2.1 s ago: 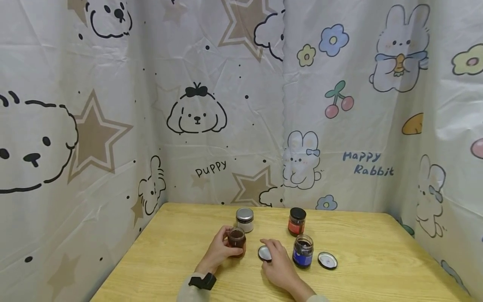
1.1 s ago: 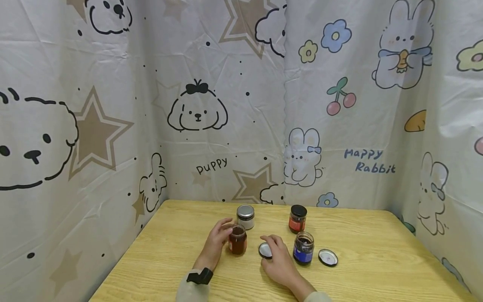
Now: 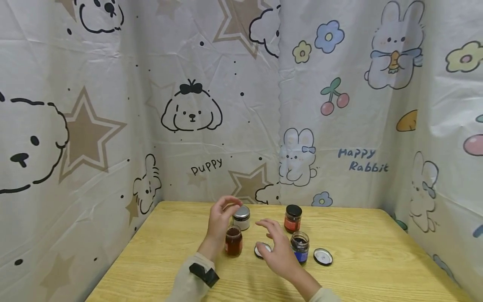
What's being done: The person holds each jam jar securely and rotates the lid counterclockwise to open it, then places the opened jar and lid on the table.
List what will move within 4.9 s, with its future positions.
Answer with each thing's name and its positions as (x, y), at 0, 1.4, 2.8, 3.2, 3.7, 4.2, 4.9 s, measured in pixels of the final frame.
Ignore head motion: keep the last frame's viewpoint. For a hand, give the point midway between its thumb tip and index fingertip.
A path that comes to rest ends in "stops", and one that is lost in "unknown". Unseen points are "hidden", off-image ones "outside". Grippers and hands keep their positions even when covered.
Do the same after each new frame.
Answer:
red-labeled jam jar: (292, 221) (292, 221) (292, 221) (293, 221) (291, 220) (298, 215) (296, 205)
black jar lid with white inside: (294, 210) (294, 210) (294, 210) (294, 210) (291, 209) (300, 205) (298, 195)
left hand: (239, 201) (283, 202) (290, 215) (294, 220) (292, 218) (299, 214) (297, 204)
right hand: (256, 229) (345, 207) (354, 226) (353, 226) (350, 227) (348, 227) (344, 227)

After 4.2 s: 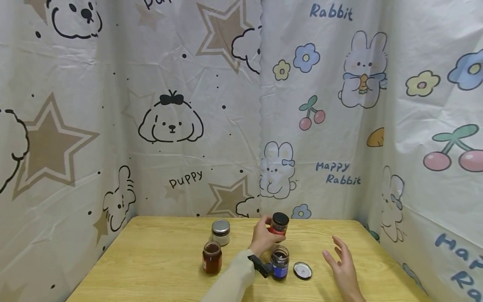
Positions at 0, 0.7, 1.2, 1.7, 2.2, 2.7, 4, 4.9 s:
red-labeled jam jar: (278, 228) (276, 218) (276, 213) (272, 212) (264, 215) (256, 225) (242, 231) (242, 234)
black jar lid with white inside: (280, 218) (278, 208) (278, 203) (274, 202) (267, 204) (260, 214) (250, 220) (256, 226)
left hand: (279, 228) (277, 217) (278, 213) (274, 212) (265, 216) (258, 227) (245, 229) (248, 231)
right hand: (326, 239) (322, 239) (317, 240) (316, 240) (311, 239) (296, 228) (255, 217) (254, 218)

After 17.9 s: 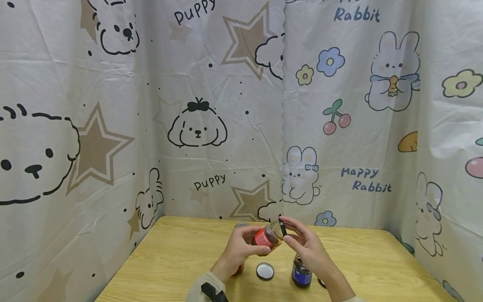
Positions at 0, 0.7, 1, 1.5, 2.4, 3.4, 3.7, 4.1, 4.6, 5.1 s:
red-labeled jam jar: (267, 237) (267, 237) (268, 238) (266, 238) (265, 237) (281, 226) (289, 229) (291, 235) (293, 239) (294, 241)
black jar lid with white inside: (283, 228) (286, 225) (287, 224) (288, 225) (286, 229) (302, 220) (311, 225) (317, 237) (321, 243) (320, 249)
left hand: (267, 235) (267, 235) (267, 235) (268, 235) (265, 234) (284, 224) (290, 227) (293, 232) (295, 237) (296, 239)
right hand: (280, 224) (285, 220) (288, 220) (290, 219) (284, 222) (300, 214) (308, 219) (314, 232) (317, 238) (316, 244)

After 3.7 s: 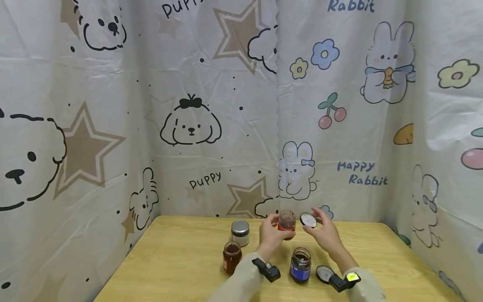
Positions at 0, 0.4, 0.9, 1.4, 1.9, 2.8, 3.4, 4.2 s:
red-labeled jam jar: (286, 226) (288, 231) (291, 235) stops
black jar lid with white inside: (308, 221) (315, 232) (319, 238) (317, 244) stops
left hand: (288, 223) (290, 228) (293, 233) (294, 235) (289, 233) (291, 237) stops
right hand: (305, 215) (312, 227) (315, 233) (314, 239) (314, 242) (312, 243) (312, 242) (310, 237)

